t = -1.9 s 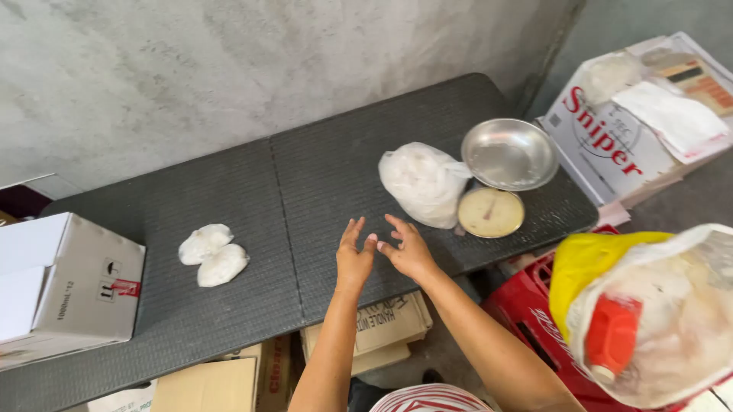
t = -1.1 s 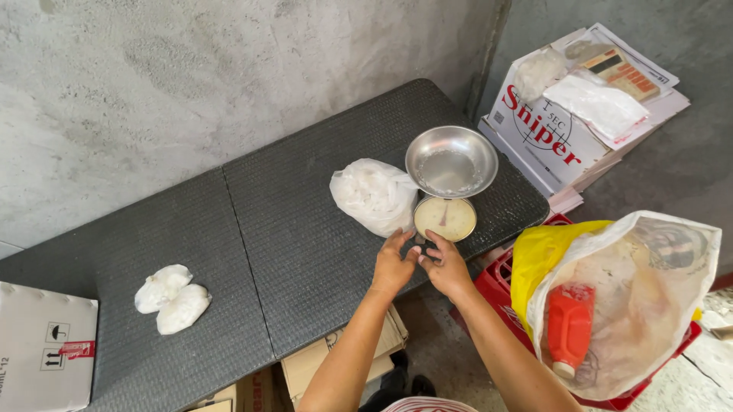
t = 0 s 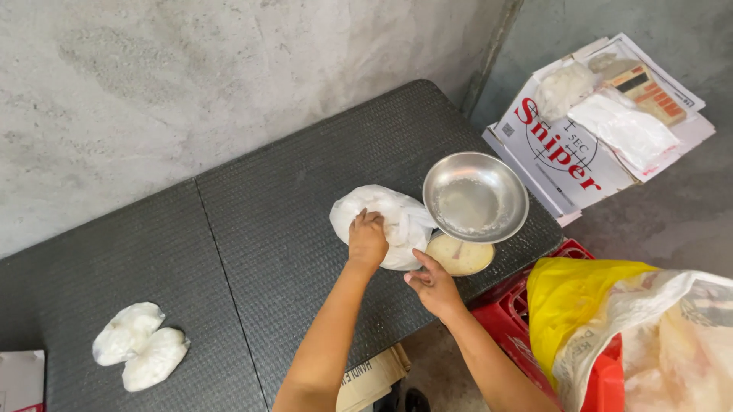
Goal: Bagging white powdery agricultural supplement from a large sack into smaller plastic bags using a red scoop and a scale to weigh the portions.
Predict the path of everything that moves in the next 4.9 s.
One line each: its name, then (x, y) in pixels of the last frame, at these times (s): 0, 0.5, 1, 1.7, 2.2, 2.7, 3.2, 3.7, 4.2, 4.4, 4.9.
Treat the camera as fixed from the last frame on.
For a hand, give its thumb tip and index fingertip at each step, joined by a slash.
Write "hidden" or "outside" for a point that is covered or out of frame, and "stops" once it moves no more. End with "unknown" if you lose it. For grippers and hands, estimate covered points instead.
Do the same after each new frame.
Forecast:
small translucent plastic bag: hidden (401, 227) (396, 250) (408, 294) (588, 338) outside outside outside outside outside outside
left hand: (377, 232)/(382, 220) (364, 237)/(369, 225) (399, 292)/(404, 277) (380, 285)/(378, 282) (546, 318)/(548, 297) (723, 359)/(713, 353) outside outside (662, 377)/(654, 365) (652, 378)/(643, 357) outside
right hand: (406, 278)/(414, 252) (409, 273)/(417, 248) (401, 256)/(404, 248) (426, 295)/(416, 276) (621, 382)/(620, 361) outside outside outside outside outside outside

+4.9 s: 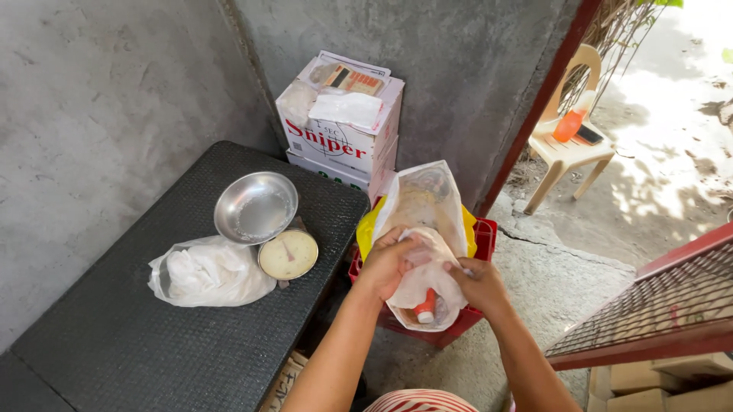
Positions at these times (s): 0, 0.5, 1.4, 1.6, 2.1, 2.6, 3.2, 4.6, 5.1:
red plastic scoop: (425, 300) (425, 300) hidden hidden hidden hidden hidden (402, 277) (398, 288)
small translucent plastic bag: (427, 272) (393, 243) (255, 210) (243, 210) (235, 207) (232, 210) (221, 206) (241, 220) (241, 220)
left hand: (416, 236)/(419, 231) (358, 249)/(356, 247) (225, 240)/(234, 230) (210, 223)/(198, 213) (211, 245)/(204, 214) (230, 237)/(212, 224) (234, 232)/(208, 211) (375, 260)/(351, 234) (362, 258)/(361, 240)
right hand: (445, 269)/(445, 271) (432, 207)/(422, 209) (278, 172)/(272, 176) (276, 177)/(271, 175) (262, 211)/(258, 164) (274, 192)/(243, 178) (240, 223)/(222, 206) (400, 305)/(413, 277) (401, 297)/(415, 280)

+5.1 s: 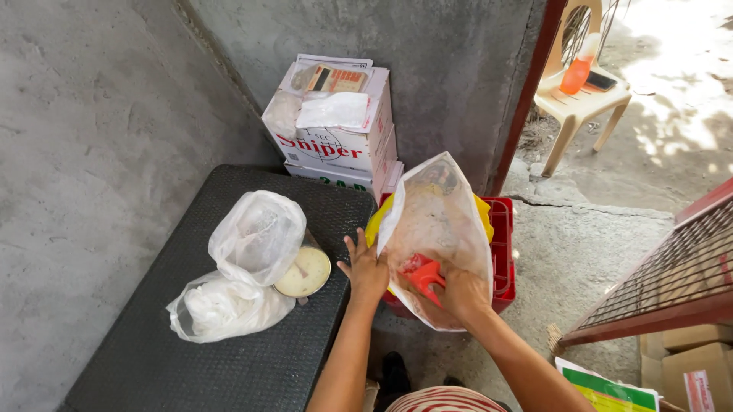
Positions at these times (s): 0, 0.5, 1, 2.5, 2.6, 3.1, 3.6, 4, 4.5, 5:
red plastic scoop: (425, 277) (409, 248) (451, 252) (264, 228) (264, 231) (321, 235) (448, 241) (446, 269) (441, 254) (437, 249)
left hand: (385, 253)/(380, 236) (380, 251)/(378, 238) (391, 248)/(376, 231) (226, 263)/(217, 240) (229, 263)/(215, 239) (244, 254)/(226, 235) (372, 252)/(351, 232) (407, 265)/(369, 244) (406, 264)/(371, 242) (395, 257)/(375, 239)
right hand: (431, 287)/(443, 266) (410, 257)/(421, 251) (461, 262)/(478, 254) (275, 233)/(278, 222) (276, 235)/(280, 225) (340, 235)/(344, 234) (462, 254)/(470, 247) (455, 280)/(466, 271) (445, 263)/(456, 259) (443, 259)/(453, 250)

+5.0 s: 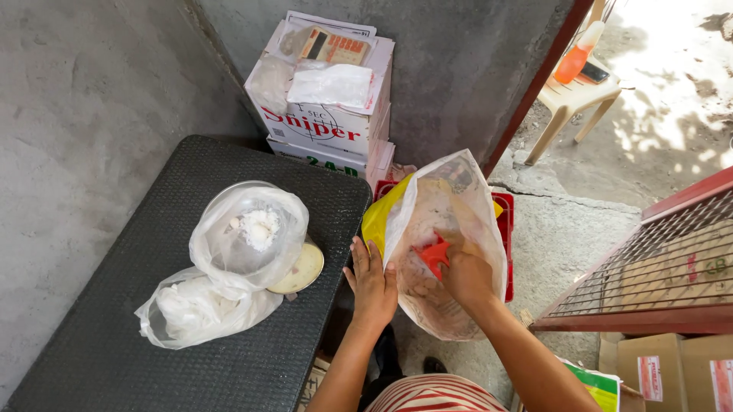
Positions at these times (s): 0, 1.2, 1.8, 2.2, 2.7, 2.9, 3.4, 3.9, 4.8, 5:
red plastic scoop: (434, 255) (450, 272) (335, 279) (235, 259) (281, 261) (370, 266) (455, 288) (438, 263) (430, 252) (439, 257)
left hand: (391, 265)/(369, 244) (382, 282)/(358, 262) (246, 309)/(227, 294) (226, 302)/(227, 286) (238, 308)/(214, 287) (276, 305)/(248, 277) (401, 296)/(379, 260) (392, 282)/(378, 255) stops
right hand: (440, 266)/(451, 256) (468, 284)/(483, 273) (351, 287)/(364, 266) (247, 265)/(250, 248) (297, 267)/(312, 266) (392, 281)/(401, 286) (460, 309)/(477, 310) (446, 276)/(452, 274) (437, 268)/(449, 263) (448, 275)/(462, 274)

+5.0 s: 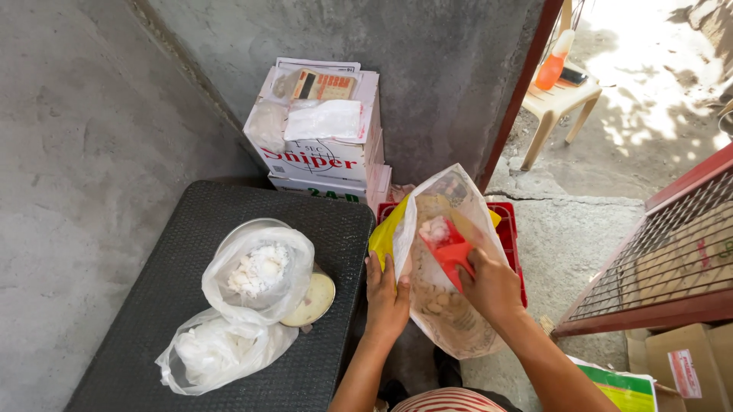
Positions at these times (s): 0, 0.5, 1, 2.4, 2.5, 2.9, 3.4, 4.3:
red plastic scoop: (449, 250) (447, 254) (274, 278) (455, 312) (447, 308) (457, 298) (432, 303) (433, 247)
left hand: (405, 279)/(386, 256) (340, 270)/(322, 243) (259, 323)/(231, 311) (416, 301)/(384, 269) (411, 294)/(385, 268) (391, 286)/(377, 268) stops
right hand: (459, 266)/(473, 263) (464, 273)/(483, 261) (283, 279)/(287, 260) (472, 314)/(473, 308) (460, 307)/(465, 303) (464, 297)/(475, 291) (441, 301)/(446, 295) (441, 258)/(448, 255)

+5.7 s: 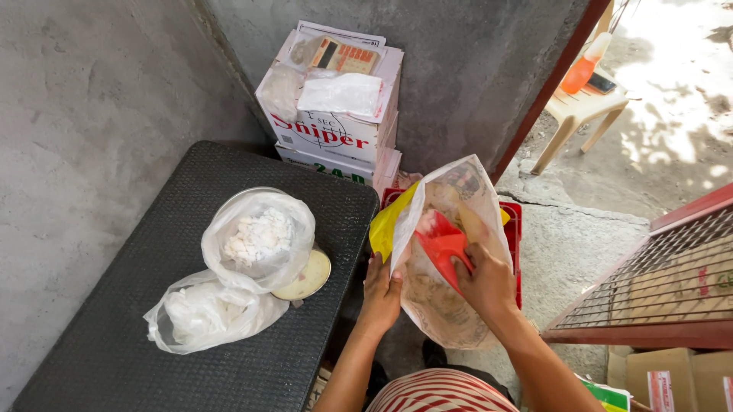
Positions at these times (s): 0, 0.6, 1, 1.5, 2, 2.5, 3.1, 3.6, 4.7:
red plastic scoop: (444, 246) (428, 257) (292, 248) (301, 238) (470, 257) (479, 293) (452, 282) (453, 263) (475, 299)
left hand: (397, 273)/(389, 253) (343, 274)/(330, 248) (289, 303)/(264, 281) (294, 303)/(271, 280) (363, 287)/(346, 261) (428, 280)/(406, 254) (408, 266)/(385, 242) (414, 247)/(404, 225) (432, 286)/(409, 257)
right hand: (455, 260)/(468, 253) (450, 270)/(464, 259) (300, 249)/(308, 233) (315, 242)/(326, 232) (492, 265)/(493, 270) (488, 307)/(494, 298) (451, 294)/(467, 276) (461, 274)/(469, 268) (491, 313)/(504, 304)

